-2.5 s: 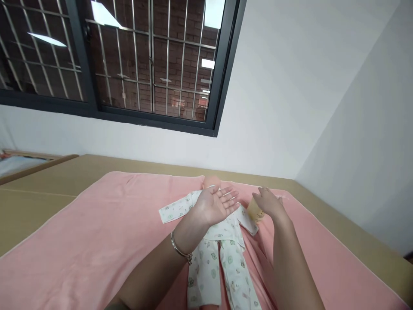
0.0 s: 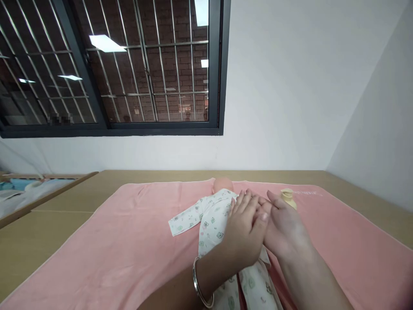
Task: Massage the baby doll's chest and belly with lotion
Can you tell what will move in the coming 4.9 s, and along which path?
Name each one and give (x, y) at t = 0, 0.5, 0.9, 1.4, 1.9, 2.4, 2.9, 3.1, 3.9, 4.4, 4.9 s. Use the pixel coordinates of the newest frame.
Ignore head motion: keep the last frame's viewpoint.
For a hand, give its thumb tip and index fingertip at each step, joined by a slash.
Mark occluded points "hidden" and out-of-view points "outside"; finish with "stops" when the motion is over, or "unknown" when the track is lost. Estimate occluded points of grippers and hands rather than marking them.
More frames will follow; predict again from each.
left hand: (263, 212)/(260, 193) (226, 222)/(219, 227) (183, 184)/(199, 182) (197, 186)/(197, 185) (202, 193)/(207, 191) (204, 193)/(205, 190) (208, 193)/(208, 190) (207, 193)/(207, 190) (220, 196)/(220, 193) (222, 200)/(224, 198) (221, 201)/(222, 196)
right hand: (263, 189)/(245, 185) (264, 197)/(260, 190) (285, 207)/(288, 194) (231, 198)/(227, 190) (221, 208)/(219, 197) (220, 205)/(216, 197) (231, 195)/(229, 192) (237, 194)/(235, 192) (225, 201)/(222, 195) (231, 198)/(233, 203) (232, 199)/(231, 198)

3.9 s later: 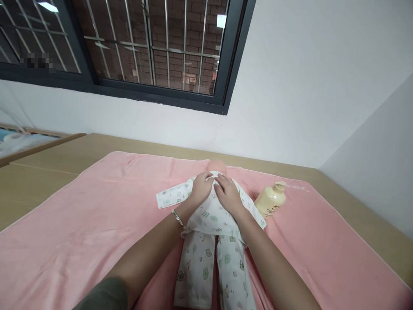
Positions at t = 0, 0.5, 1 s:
right hand: (217, 184)/(215, 177) (223, 182)/(224, 186) (224, 183)/(223, 182)

